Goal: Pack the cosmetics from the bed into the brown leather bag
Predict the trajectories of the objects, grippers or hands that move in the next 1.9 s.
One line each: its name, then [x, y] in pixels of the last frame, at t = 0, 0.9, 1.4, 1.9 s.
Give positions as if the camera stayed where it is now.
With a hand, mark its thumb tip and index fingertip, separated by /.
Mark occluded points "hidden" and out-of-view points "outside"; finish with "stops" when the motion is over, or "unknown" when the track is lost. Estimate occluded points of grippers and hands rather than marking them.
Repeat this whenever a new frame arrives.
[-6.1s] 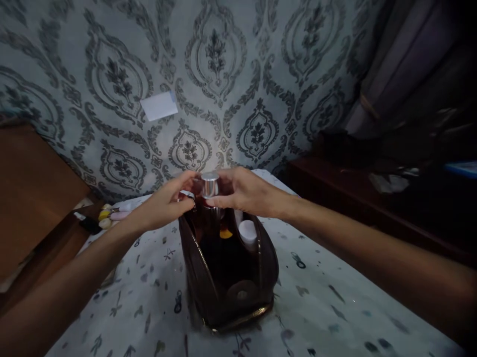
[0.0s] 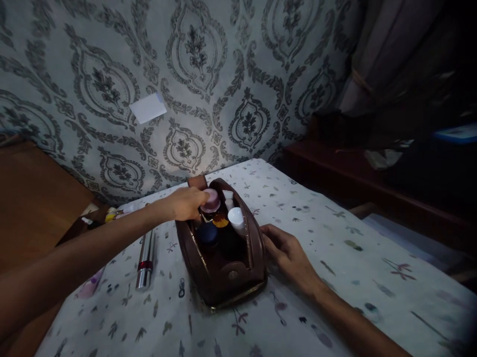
right hand: [257, 231]/[253, 239] [258, 234]/[252, 240] [258, 235]/[253, 241] [265, 227]/[259, 229]

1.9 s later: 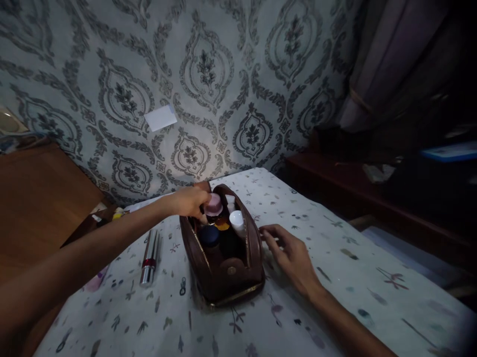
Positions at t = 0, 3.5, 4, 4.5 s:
pink tube with silver cap: hidden [113, 223] [130, 217] [122, 207]
left hand: [204, 220]/[204, 208] [155, 245]/[160, 241] [135, 220]/[138, 218] [128, 206]/[120, 206]
right hand: [264, 230]/[259, 233] [203, 227]/[206, 225] [193, 216]/[201, 217] [252, 210]/[257, 215]

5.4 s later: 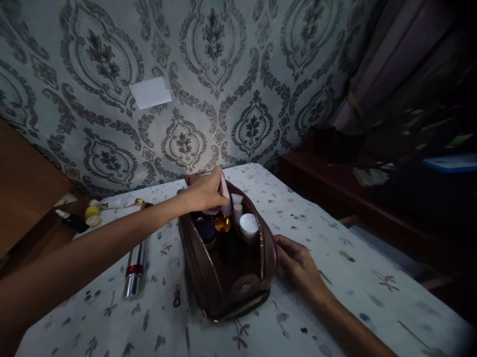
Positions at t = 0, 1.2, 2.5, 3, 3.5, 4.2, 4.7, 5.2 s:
pink tube with silver cap: [224, 194] [225, 199] [224, 205] [225, 204] [225, 202] stops
left hand: [222, 202]/[222, 184] [227, 204]/[224, 193] [209, 234]/[200, 238] [211, 243]/[231, 238] [216, 238]/[221, 237] [229, 197]/[227, 194] [230, 196]/[226, 193] [212, 192]/[211, 188]
right hand: [267, 239]/[263, 249] [269, 227]/[262, 236] [226, 199]/[218, 196] [226, 205]/[223, 202] [224, 200]/[209, 181] [247, 201]/[235, 196] [247, 201]/[233, 198] [243, 199]/[239, 186]

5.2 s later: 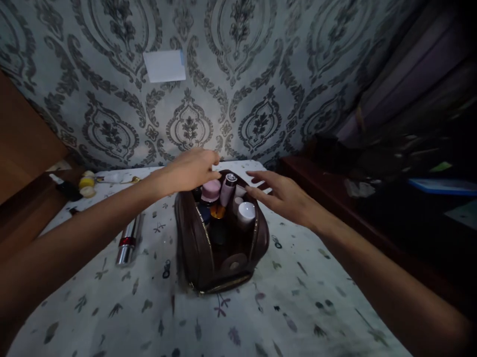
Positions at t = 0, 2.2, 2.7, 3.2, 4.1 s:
white tube with shiny cap: [114, 178] [116, 175] [114, 161] [218, 190] hidden
left hand: [218, 175]/[216, 172] [114, 178]/[112, 172] [109, 164]/[106, 166] [213, 185]/[207, 179] [208, 222]/[209, 226]

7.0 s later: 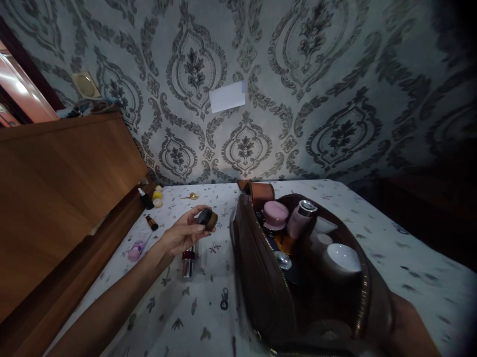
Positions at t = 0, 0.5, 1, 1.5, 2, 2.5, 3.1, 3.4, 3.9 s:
small gold jar with black lid: [207, 219] [212, 223] [232, 238] [309, 243] [287, 230] [304, 252] hidden hidden hidden
left hand: [204, 226]/[208, 210] [207, 218]/[225, 230] [244, 263]/[242, 231] [332, 264]/[322, 240] [290, 238]/[292, 229] [307, 275]/[302, 258] [308, 288]/[300, 263] [295, 227]/[289, 219] [172, 200]/[169, 200]

